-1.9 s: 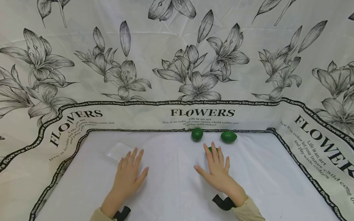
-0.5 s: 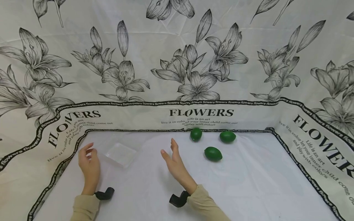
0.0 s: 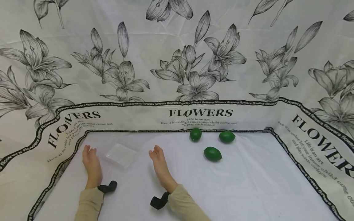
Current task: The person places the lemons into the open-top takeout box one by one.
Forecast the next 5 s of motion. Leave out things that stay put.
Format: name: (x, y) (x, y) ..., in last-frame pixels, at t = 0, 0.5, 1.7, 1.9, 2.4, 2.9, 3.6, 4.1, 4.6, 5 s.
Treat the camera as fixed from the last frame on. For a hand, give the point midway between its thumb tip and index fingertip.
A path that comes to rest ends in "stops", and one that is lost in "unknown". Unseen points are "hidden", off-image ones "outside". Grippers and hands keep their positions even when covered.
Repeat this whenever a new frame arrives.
clear plastic takeout box: (121, 155) (121, 155) (122, 153) (123, 154) (128, 154) (133, 156) (140, 158) (147, 160) (156, 162) (163, 163)
left hand: (96, 146) (101, 146) (108, 146) (109, 146) (114, 146) (121, 146) (129, 147) (138, 147) (150, 146) (158, 144)
right hand: (159, 147) (147, 157) (139, 164) (140, 164) (144, 167) (149, 171) (158, 175) (163, 179) unknown

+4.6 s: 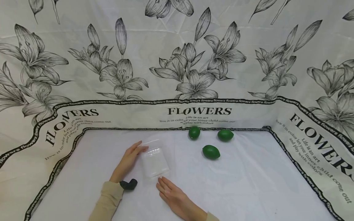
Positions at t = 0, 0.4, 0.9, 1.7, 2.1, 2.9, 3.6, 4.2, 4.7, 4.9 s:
clear plastic takeout box: (155, 160) (162, 161) (168, 161) (171, 161) stops
left hand: (149, 144) (157, 143) (162, 142) (164, 144) (164, 144) (161, 142) (164, 154) (168, 166) stops

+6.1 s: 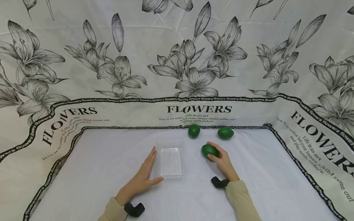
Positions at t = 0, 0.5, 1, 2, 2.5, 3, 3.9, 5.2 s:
green lemon: (210, 151) (209, 152) (209, 151) (209, 151) (209, 148) (204, 141) (176, 142) (166, 150)
right hand: (212, 147) (211, 149) (211, 150) (210, 150) (210, 146) (204, 139) (177, 140) (174, 149)

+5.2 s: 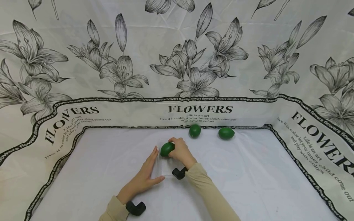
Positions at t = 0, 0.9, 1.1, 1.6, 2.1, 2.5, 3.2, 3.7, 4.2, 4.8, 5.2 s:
green lemon: (195, 131) (195, 131) (195, 131) (195, 131) (195, 131) (194, 132) (194, 134) (193, 131) (192, 133) (184, 146) (181, 152)
right hand: (175, 148) (177, 144) (181, 138) (194, 122) (198, 126) (197, 131) (196, 132) (197, 129) (195, 131) (187, 146) (184, 151)

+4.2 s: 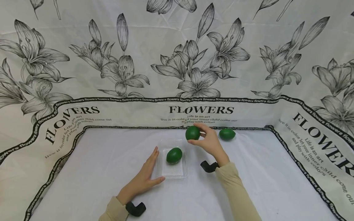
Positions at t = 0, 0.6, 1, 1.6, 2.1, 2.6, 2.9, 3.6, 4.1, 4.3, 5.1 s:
green lemon: (192, 133) (185, 147) (182, 152) (182, 154) (180, 156) (178, 159) stops
right hand: (196, 132) (188, 147) (184, 152) (185, 153) (183, 156) (181, 158) (181, 157) (180, 157) (181, 155) (183, 151) (210, 132)

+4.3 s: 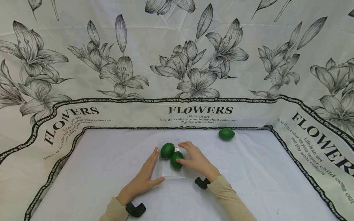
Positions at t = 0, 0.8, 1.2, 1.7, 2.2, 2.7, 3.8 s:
right hand: (183, 152) (209, 132) (224, 128) (232, 131) (230, 132) (231, 131) (228, 133)

